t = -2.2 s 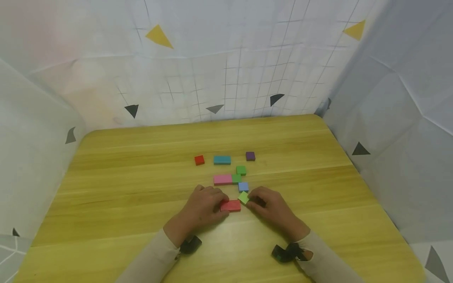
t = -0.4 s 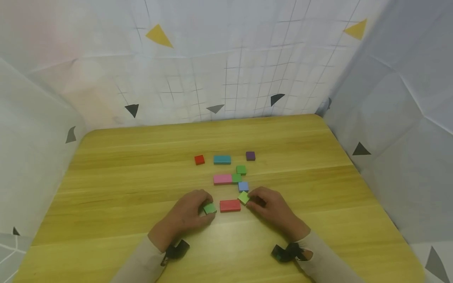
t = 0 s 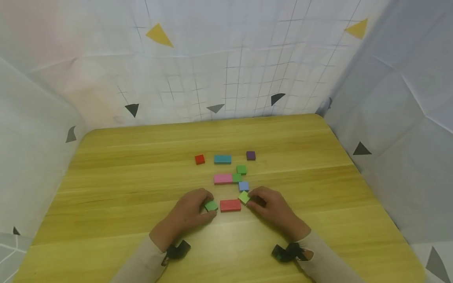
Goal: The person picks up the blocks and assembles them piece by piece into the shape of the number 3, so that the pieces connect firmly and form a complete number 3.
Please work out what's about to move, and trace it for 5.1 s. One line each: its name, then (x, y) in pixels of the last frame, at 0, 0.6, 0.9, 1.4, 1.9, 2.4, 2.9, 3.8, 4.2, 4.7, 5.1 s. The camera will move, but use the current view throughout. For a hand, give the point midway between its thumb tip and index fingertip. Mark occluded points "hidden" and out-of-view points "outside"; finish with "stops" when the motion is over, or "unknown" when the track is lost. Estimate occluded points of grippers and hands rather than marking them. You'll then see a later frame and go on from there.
left hand: (218, 208) (220, 206) (221, 206) (221, 206) (221, 202) (219, 192) (219, 187) (223, 180) stops
right hand: (252, 202) (253, 201) (253, 201) (253, 202) (253, 202) (253, 201) (253, 201) (252, 200) (252, 200) (254, 198) (256, 192)

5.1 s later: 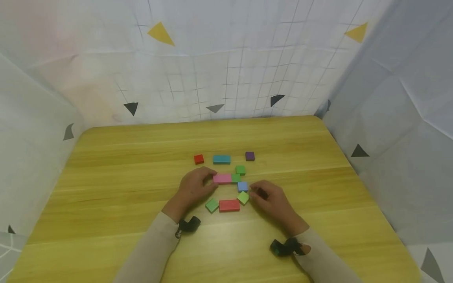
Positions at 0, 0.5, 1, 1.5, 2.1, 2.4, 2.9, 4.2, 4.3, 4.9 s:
right hand: (255, 192) (255, 184) (255, 181) (253, 168) (253, 164) (253, 163) (256, 158) stops

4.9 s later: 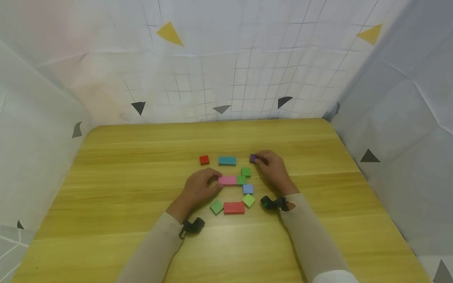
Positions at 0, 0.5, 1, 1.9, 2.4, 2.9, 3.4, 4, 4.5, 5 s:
purple square block: (253, 159) (253, 160) (251, 160) (248, 161) (245, 162) stops
right hand: (260, 158) (260, 158) (259, 159) (256, 160) (253, 161) stops

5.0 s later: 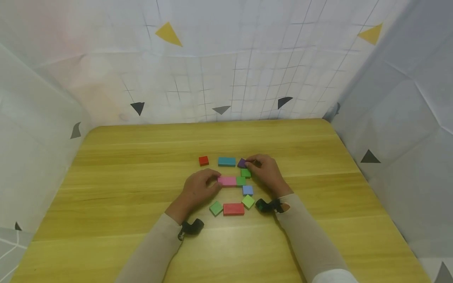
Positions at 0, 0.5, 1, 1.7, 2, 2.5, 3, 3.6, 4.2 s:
left hand: (226, 180) (223, 172) (221, 167) (225, 161) (225, 161) (226, 161) (227, 161) (228, 161) (221, 157)

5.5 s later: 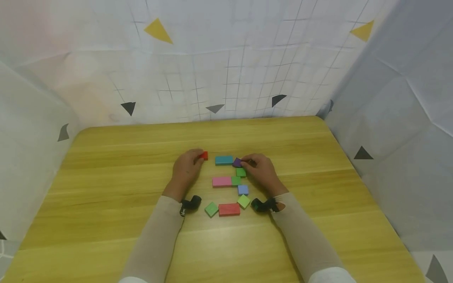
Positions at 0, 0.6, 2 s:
left hand: (208, 155) (211, 158) (215, 162)

